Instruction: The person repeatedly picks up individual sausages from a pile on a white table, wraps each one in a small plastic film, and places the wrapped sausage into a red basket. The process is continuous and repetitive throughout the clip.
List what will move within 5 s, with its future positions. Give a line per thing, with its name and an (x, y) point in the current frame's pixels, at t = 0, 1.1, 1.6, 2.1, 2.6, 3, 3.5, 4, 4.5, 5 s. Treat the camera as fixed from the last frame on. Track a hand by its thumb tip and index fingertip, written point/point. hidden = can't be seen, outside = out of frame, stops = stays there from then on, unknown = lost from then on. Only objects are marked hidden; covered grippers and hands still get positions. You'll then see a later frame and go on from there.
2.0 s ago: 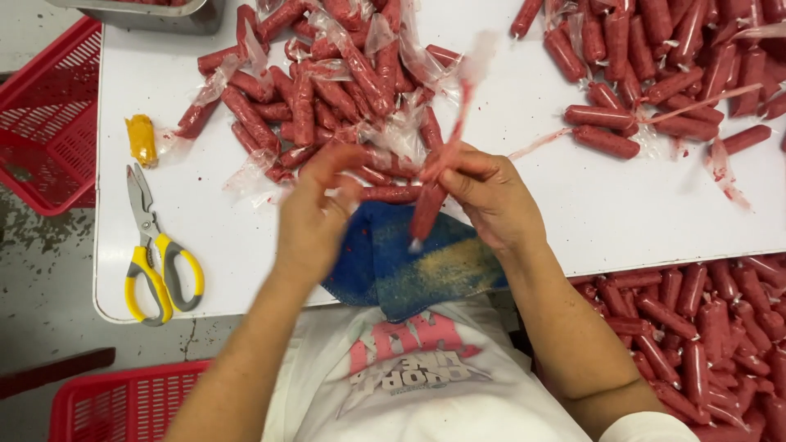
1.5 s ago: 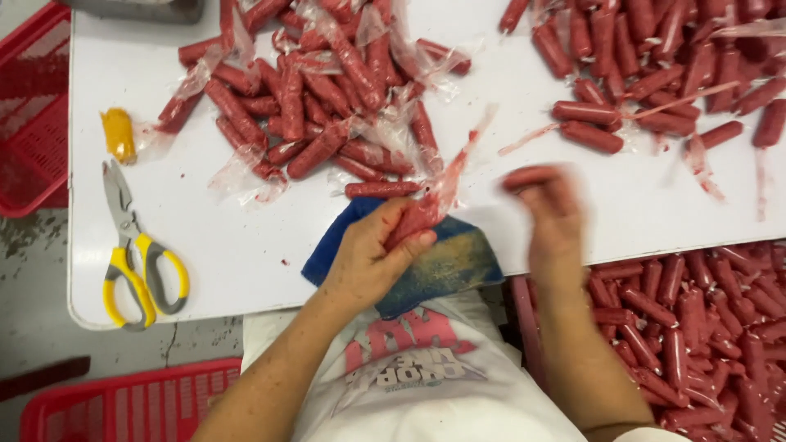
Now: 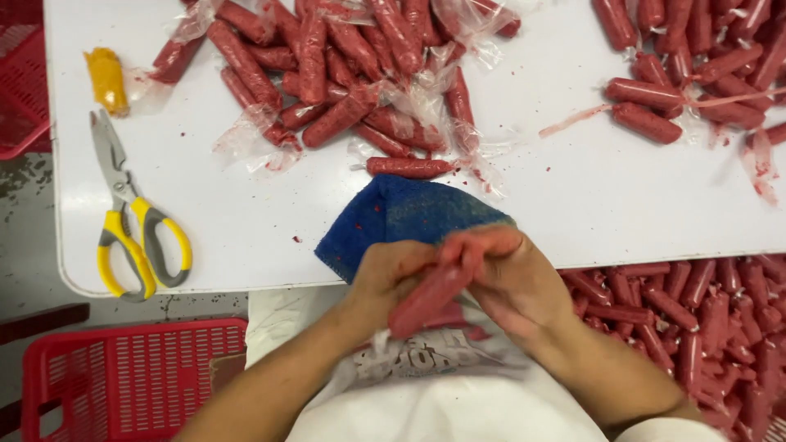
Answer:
red sausage in plastic film: (430, 296) (443, 252) (452, 232) (456, 245) (450, 244) (640, 70) stops
red sausage in plastic film: (403, 128) (403, 128) (403, 128) (403, 128) (403, 128) (389, 128) (503, 135) (475, 103) (412, 276) (381, 375)
red sausage in plastic film: (408, 167) (408, 167) (408, 167) (408, 167) (408, 167) (412, 177) (485, 179) (443, 186) stops
left hand: (434, 273)/(449, 262) (452, 258)/(439, 241) (468, 283)/(458, 235) (473, 275)/(473, 276) (487, 266)/(489, 265) (464, 153)/(460, 152) (517, 103)/(520, 122) (499, 92)/(541, 43) (248, 356)/(324, 217) (365, 324)/(375, 337)
right hand: (469, 268)/(464, 273) (447, 257)/(443, 236) (448, 222)/(455, 212) (461, 227)/(442, 213) (470, 268)/(438, 234) (718, 61)/outside (518, 121)/(499, 180) (580, 92)/outside (418, 266)/(413, 280) (431, 361)/(421, 367)

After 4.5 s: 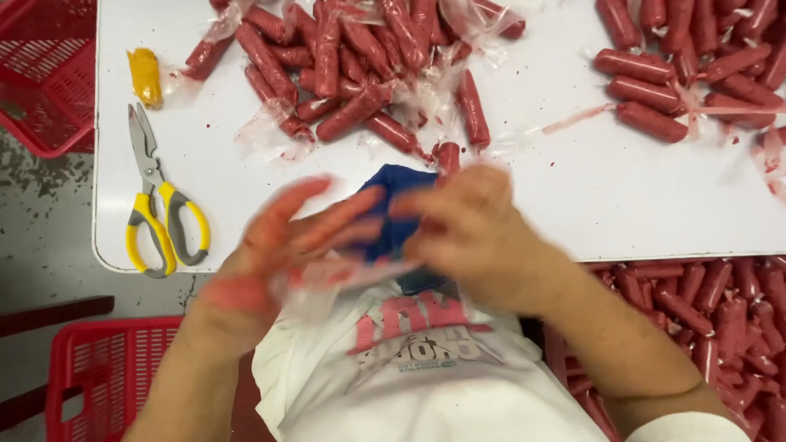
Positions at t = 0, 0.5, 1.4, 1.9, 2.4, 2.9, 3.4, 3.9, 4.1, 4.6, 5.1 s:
red sausage in plastic film: (411, 252) (387, 348) (395, 235) (399, 218) (498, 118) (610, 5) stops
red sausage in plastic film: (448, 163) (448, 163) (448, 163) (448, 163) (448, 163) (425, 203) (414, 241) (402, 309) (381, 212) (422, 247) (429, 214)
left hand: (253, 286)/(329, 184) (367, 302)/(378, 318) (387, 247)/(369, 227) (387, 212)/(391, 214) (382, 121)/(355, 11) (412, 170)/(442, 187) (361, 309)/(384, 303) (416, 280)/(419, 294) (428, 245)/(427, 261) (428, 286)/(419, 245) (440, 252)/(419, 202)
right hand: (417, 240)/(412, 256) (429, 337)/(418, 341) (384, 240)/(365, 227) (378, 221)/(396, 195) unknown

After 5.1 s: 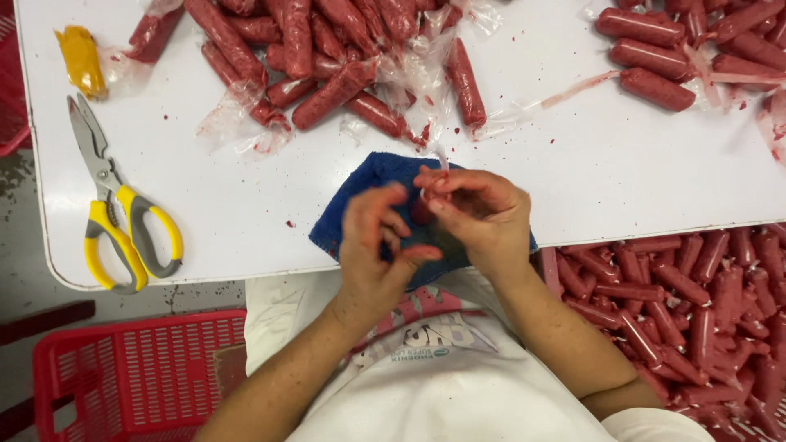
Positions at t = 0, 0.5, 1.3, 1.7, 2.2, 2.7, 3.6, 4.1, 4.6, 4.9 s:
red sausage in plastic film: (426, 203) (446, 218) (534, 34) stops
red sausage in plastic film: (464, 83) (464, 83) (488, 158) (464, 193) (435, 220) (354, 170) (246, 246) (134, 139) (382, 202) (394, 255)
left hand: (443, 246)/(416, 192) (424, 201)/(421, 209) (504, 162)/(506, 162) (471, 219)/(449, 118) (448, 237)/(419, 235) (357, 242)/(356, 156) (248, 238)/(258, 237) (10, 91)/(122, 84) (281, 265)/(345, 261) (368, 277)/(380, 272)
right hand: (422, 210)/(441, 185) (452, 218)/(458, 222) (783, 103)/outside (510, 146)/(487, 163) (497, 223)/(459, 182) (362, 207)/(355, 212) unknown

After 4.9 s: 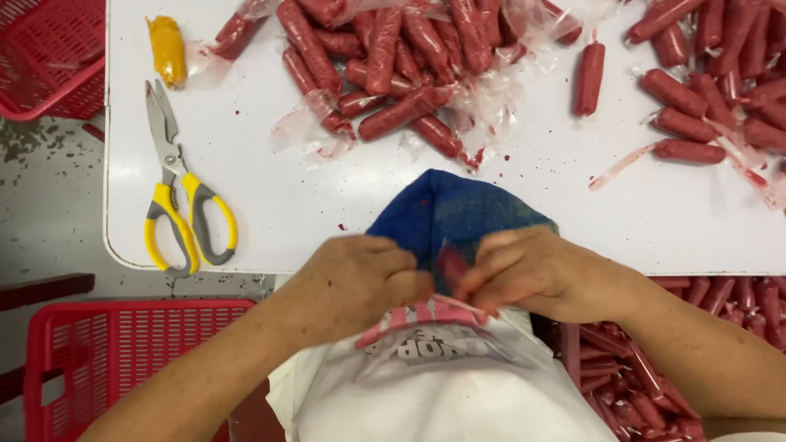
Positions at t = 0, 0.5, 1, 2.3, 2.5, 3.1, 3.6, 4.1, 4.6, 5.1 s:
red sausage in plastic film: (453, 268) (468, 244) (471, 216) (454, 239) (531, 172) (643, 37) stops
red sausage in plastic film: (402, 113) (402, 113) (402, 113) (402, 113) (412, 143) (447, 248) (459, 241) (443, 222) (454, 319) (472, 256)
left hand: (422, 285)/(430, 281) (490, 245)/(470, 230) (489, 270)/(470, 256) (491, 177)/(493, 180) (452, 116)/(444, 73) (460, 245)/(460, 224) (462, 136)/(459, 202) (425, 300)/(428, 317) (475, 294)/(473, 313) (500, 295)/(484, 242)
right hand: (486, 306)/(465, 312) (492, 240)/(481, 255) (475, 219)/(480, 210) (482, 235)/(471, 227) (577, 120)/(566, 130) (499, 178)/(468, 165) (465, 232)/(457, 247) (439, 280)/(426, 283) (507, 287)/(506, 305) (484, 268)/(473, 267)

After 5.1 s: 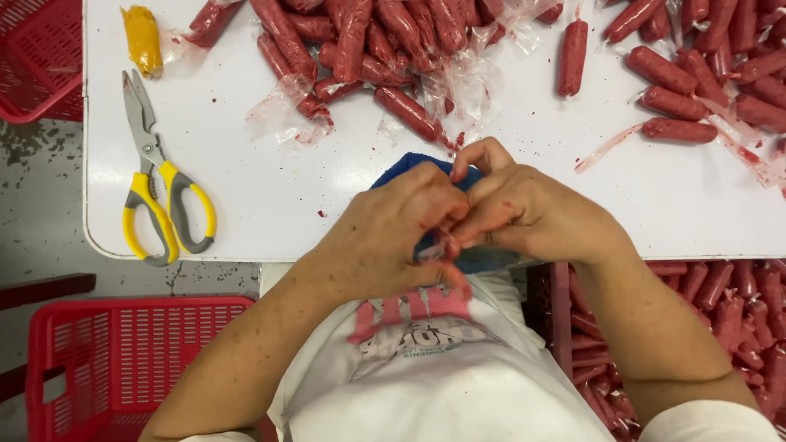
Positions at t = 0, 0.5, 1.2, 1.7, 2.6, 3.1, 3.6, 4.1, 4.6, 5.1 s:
red sausage in plastic film: (448, 233) (451, 211) (654, 84) stops
red sausage in plastic film: hidden hidden hidden (395, 27) (417, 228) (411, 261) (405, 206) (447, 222) (481, 210) (522, 144)
red sausage in plastic film: (408, 113) (408, 113) (408, 113) (408, 113) (408, 113) (408, 113) (408, 113) (408, 113) (408, 113) (440, 107)
left hand: (472, 269)/(458, 216) (448, 229)/(422, 186) outside (426, 66)/(407, 32) (397, 279)/(406, 283) (398, 299)/(396, 296) (455, 233)/(454, 255) (467, 260)/(449, 209) (485, 212)/(479, 188) (452, 93)/(474, 80)
right hand: (459, 244)/(449, 244) (438, 213)/(466, 193) (586, 51)/(590, 20) outside (418, 283)/(408, 279) (424, 299)/(418, 298) (450, 222)/(451, 220) (455, 233)/(442, 235) (469, 215)/(497, 198) (643, 25)/outside

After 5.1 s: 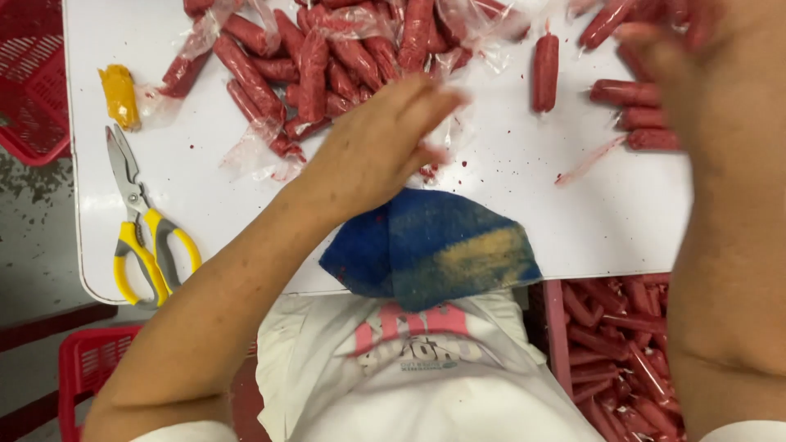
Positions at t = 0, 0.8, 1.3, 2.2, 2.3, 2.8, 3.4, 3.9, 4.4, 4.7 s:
red sausage in plastic film: (500, 170) (566, 48) stops
red sausage in plastic film: (411, 141) (415, 223) (413, 272) (387, 233) (420, 252) (402, 261) (445, 265) (560, 116) (588, 17) (588, 17)
red sausage in plastic film: (312, 80) (312, 80) (312, 80) (312, 80) (312, 80) (312, 80) (312, 80) (313, 57) (397, 207) (396, 234)
left hand: (417, 131)/(437, 117) (415, 205)/(441, 191) (297, 339)/(361, 269) (435, 260)/(436, 269) (414, 256)/(410, 263) (425, 278)/(405, 246) (447, 256)/(460, 252) (359, 94)/(328, 37) (408, 231)/(373, 174) (385, 184)/(430, 182)
right hand: (607, 48)/(631, 18) (398, 230)/(385, 220) (409, 272)/(399, 271) (436, 232)/(430, 229) (429, 261)/(429, 256) (440, 270)/(404, 258) (441, 266)/(435, 222) (528, 97)/(551, 74) (412, 144)/(398, 141) (390, 218)/(382, 229)

